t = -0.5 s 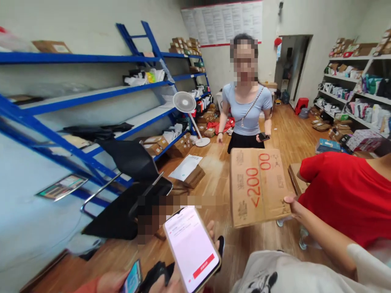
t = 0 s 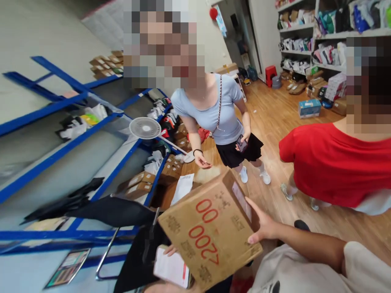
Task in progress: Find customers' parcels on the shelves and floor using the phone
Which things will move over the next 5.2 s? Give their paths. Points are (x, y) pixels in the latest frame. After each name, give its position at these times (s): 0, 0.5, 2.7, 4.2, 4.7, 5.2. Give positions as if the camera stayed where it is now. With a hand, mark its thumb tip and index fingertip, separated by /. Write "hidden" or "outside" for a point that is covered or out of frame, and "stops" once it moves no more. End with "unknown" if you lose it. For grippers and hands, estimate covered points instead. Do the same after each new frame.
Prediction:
smartphone: (172, 267) (173, 267) (188, 251) (193, 255) (192, 243) (194, 211)
cardboard box with red numbers: (211, 230) (204, 218) (237, 218) (248, 200) (212, 183) (212, 183)
left hand: outside/(172, 245) (154, 267)/(176, 236) (165, 254)/(183, 232) (171, 252)/(185, 240) (170, 247)/(187, 230) (188, 217)/(195, 205)
right hand: (249, 246)/(243, 197) (242, 251)/(242, 194) (261, 216)/(252, 199) (264, 207)/(268, 205) (230, 204)/(241, 187) (177, 201)/(187, 199)

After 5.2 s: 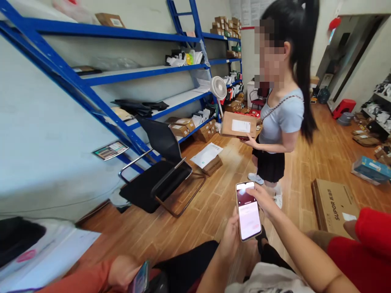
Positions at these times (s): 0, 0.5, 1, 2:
smartphone: (248, 211) (244, 168) (224, 151) (199, 129)
left hand: (240, 213)/(245, 200) (239, 169)/(239, 167) (224, 156)/(219, 151) (195, 135)/(196, 130)
right hand: (243, 189)/(245, 191) (243, 152)/(242, 155) (224, 142)/(221, 146) (201, 132)/(198, 126)

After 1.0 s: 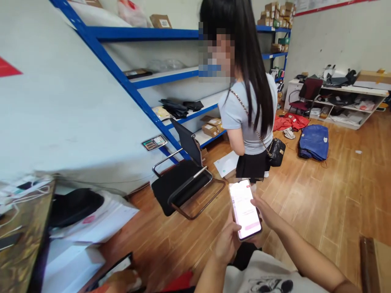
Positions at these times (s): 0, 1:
smartphone: (245, 209) (220, 154)
left hand: (243, 224)/(239, 199) (213, 165)/(218, 151)
right hand: (248, 200)/(242, 197) (220, 162)/(220, 149)

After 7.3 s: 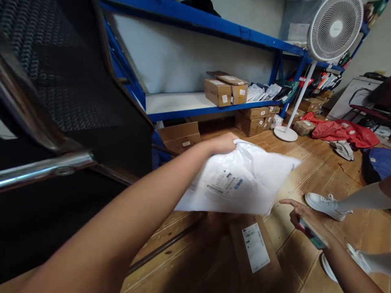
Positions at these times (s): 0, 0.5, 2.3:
smartphone: (292, 210) (300, 248) (279, 232)
white plastic mailer bag: (235, 181) (249, 201) (252, 255)
flat brown box with white label: (234, 189) (234, 189) (232, 179)
left hand: (231, 152)/(240, 147) (235, 205)/(237, 204) (212, 163)/(204, 157)

